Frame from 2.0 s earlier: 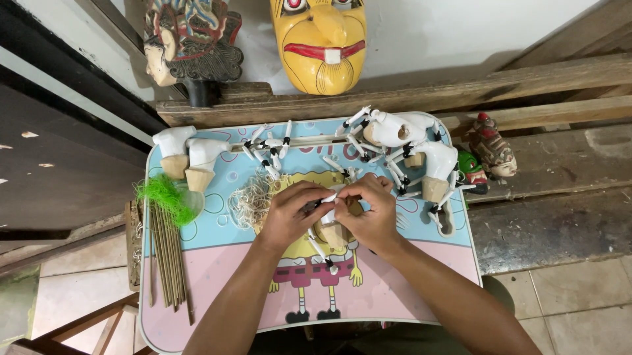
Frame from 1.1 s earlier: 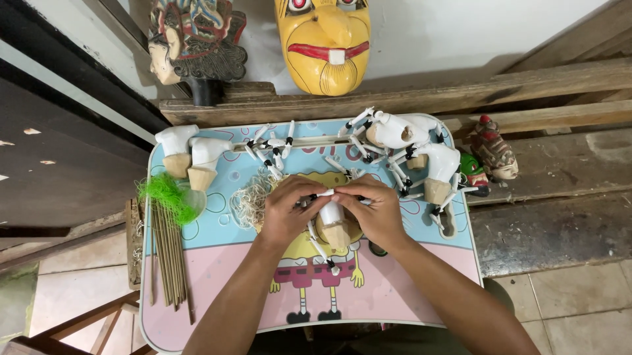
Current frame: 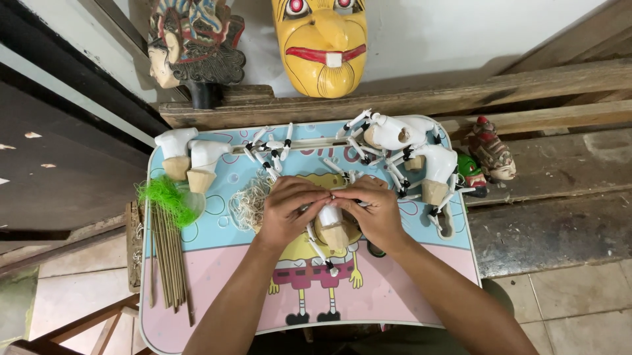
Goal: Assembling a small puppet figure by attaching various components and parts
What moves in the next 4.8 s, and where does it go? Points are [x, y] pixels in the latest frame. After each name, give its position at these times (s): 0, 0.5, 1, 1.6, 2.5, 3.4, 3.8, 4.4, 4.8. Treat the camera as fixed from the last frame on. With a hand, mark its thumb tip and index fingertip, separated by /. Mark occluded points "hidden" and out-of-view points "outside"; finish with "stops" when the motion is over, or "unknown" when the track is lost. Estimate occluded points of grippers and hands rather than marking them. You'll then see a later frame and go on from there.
white and black jointed puppet arm: [320, 200] [328, 191] [330, 195] [329, 216] [342, 231] [347, 228] [341, 207] [324, 207] [324, 206]
short piece of cream string: hidden [311, 183] hidden hidden [324, 205] [326, 203] hidden hidden hidden
left hand: [327, 198]/[329, 195] [277, 170]/[281, 170] [335, 221]/[317, 174] [307, 191]/[320, 196] [311, 191]/[314, 208] [303, 186]/[302, 201] [295, 185]/[310, 196] [335, 226]/[333, 186] [334, 208]/[333, 196]
right hand: [331, 199]/[331, 193] [341, 188]/[339, 180] [337, 194]/[337, 185] [331, 209]/[329, 191] [326, 213]/[330, 203] [334, 211]/[336, 200] [334, 208]/[340, 191] [330, 215]/[334, 201] [333, 209]/[337, 197]

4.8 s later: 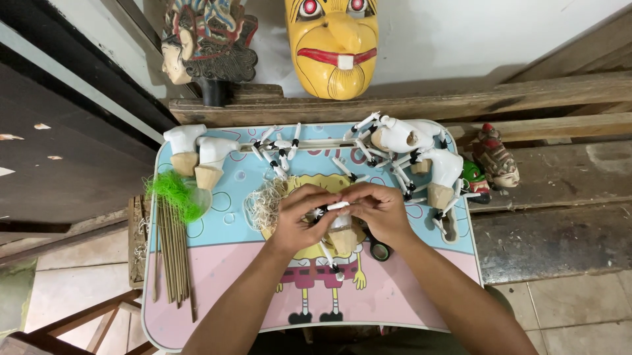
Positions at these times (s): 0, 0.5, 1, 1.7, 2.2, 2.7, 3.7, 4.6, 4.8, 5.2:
white and black jointed puppet arm: [331, 207] [317, 200] [282, 176] [309, 190] [320, 201] [321, 199] [313, 196] [299, 187] [302, 188] [319, 199]
left hand: [341, 209]/[340, 196] [328, 198]/[329, 192] [283, 177]/[284, 168] [332, 202]/[325, 175] [341, 198]/[337, 201] [338, 196]/[335, 199] [338, 195]/[340, 195] [324, 181]/[323, 184] [325, 187]/[325, 191] [338, 198]/[337, 200]
right hand: [339, 210]/[344, 198] [347, 197]/[345, 194] [362, 191]/[357, 187] [353, 193]/[351, 193] [352, 193]/[353, 192] [345, 197]/[344, 198] [343, 193]/[343, 197] [351, 206]/[352, 211] [357, 206]/[355, 207] [343, 195]/[334, 191]

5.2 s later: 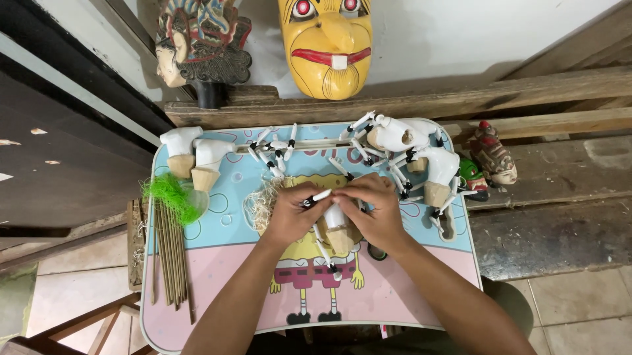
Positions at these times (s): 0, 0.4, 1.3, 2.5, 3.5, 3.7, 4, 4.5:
white and black jointed puppet arm: [315, 199] [318, 201] [310, 196] [311, 198] [327, 199] stops
right hand: [339, 195]/[330, 190] [341, 194]/[338, 193] [341, 194]/[338, 196] [339, 198]/[337, 197] [353, 193]/[354, 198] [351, 193]/[353, 198] stops

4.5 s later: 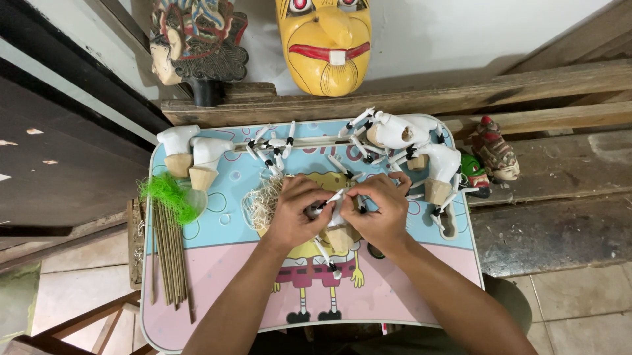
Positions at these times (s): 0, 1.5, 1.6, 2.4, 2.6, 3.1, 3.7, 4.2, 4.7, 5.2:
white and black jointed puppet arm: [328, 200] [327, 194] [327, 194] [319, 197] [321, 196] [321, 198] [325, 195] [331, 195] [341, 192] [347, 206]
left hand: [334, 202]/[335, 198] [331, 194]/[333, 187] [331, 194]/[333, 187] [330, 194]/[328, 188] [330, 194]/[327, 191] [328, 193]/[327, 194] [332, 197]/[329, 181] [327, 192]/[328, 190] [296, 178]/[301, 181] [331, 203]/[319, 211]
right hand: [346, 190]/[348, 197] [346, 188]/[344, 186] [345, 189]/[344, 184] [338, 197]/[336, 190] [339, 194]/[337, 187] [338, 196]/[335, 190] [338, 195]/[336, 187] [339, 194]/[334, 189] [344, 193]/[342, 187] [337, 201]/[336, 197]

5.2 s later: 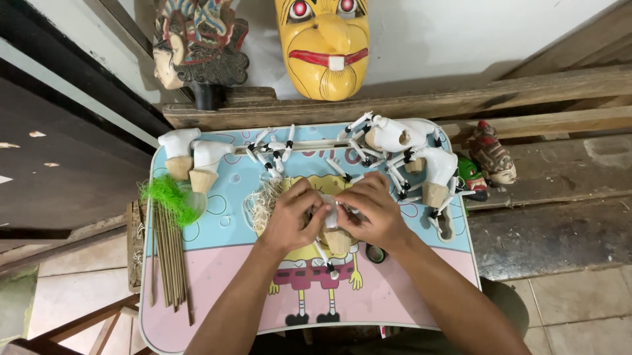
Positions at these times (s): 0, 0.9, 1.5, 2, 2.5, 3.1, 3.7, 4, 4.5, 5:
white and black jointed puppet arm: [346, 208] [344, 213] [347, 214] [355, 208] [352, 206] [346, 205] [345, 202] [346, 199] [351, 194] [354, 192]
short piece of cream string: hidden hidden [332, 213] [335, 207] [342, 201] [337, 205] [331, 201] [331, 199] [335, 191] [335, 191]
left hand: [330, 205]/[318, 213] [328, 214]/[302, 223] [333, 213]/[306, 232] [323, 205]/[299, 225] [340, 219]/[338, 186] [342, 207]/[342, 202] [332, 207]/[329, 197] [333, 203]/[331, 200] [333, 197]/[335, 192] [331, 195]/[334, 192]
right hand: [336, 203]/[335, 200] [334, 217]/[333, 208] [337, 216]/[337, 210] [345, 210]/[347, 204] [343, 214]/[344, 192] [342, 214]/[343, 190] [339, 206]/[340, 195] [343, 200]/[339, 178] [346, 196]/[338, 172] [349, 196]/[348, 185]

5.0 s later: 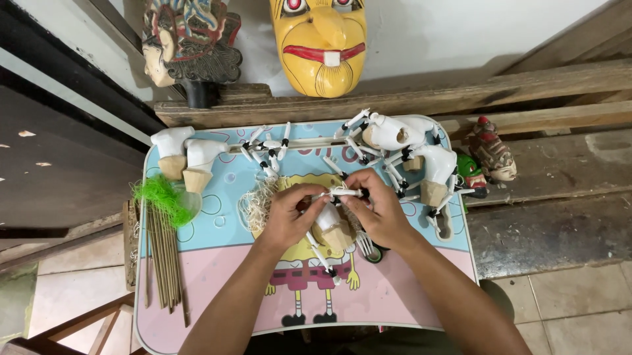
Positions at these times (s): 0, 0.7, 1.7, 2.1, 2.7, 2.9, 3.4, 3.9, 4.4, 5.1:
white and black jointed puppet arm: [351, 192] [356, 197] [360, 184] [348, 205] [353, 204] [355, 205] [354, 208] [360, 201] [353, 201] [360, 198]
short piece of cream string: [331, 191] [332, 191] [332, 189] hidden hidden hidden [337, 204] stops
left hand: [327, 195]/[330, 192] [325, 199]/[325, 196] [325, 200]/[325, 196] [333, 200]/[333, 198] [333, 204]/[332, 204] [332, 205]/[332, 204] [329, 205]/[332, 208] [332, 206]/[334, 207] [334, 208]/[331, 208] [330, 205]/[327, 212]
right hand: [345, 196]/[344, 185] [357, 191]/[364, 186] [358, 191]/[354, 182] [333, 210]/[328, 192] [338, 207]/[333, 191] [339, 206]/[334, 197] [340, 208]/[339, 199] [343, 204]/[344, 197] [337, 205]/[337, 199] [344, 203]/[345, 196]

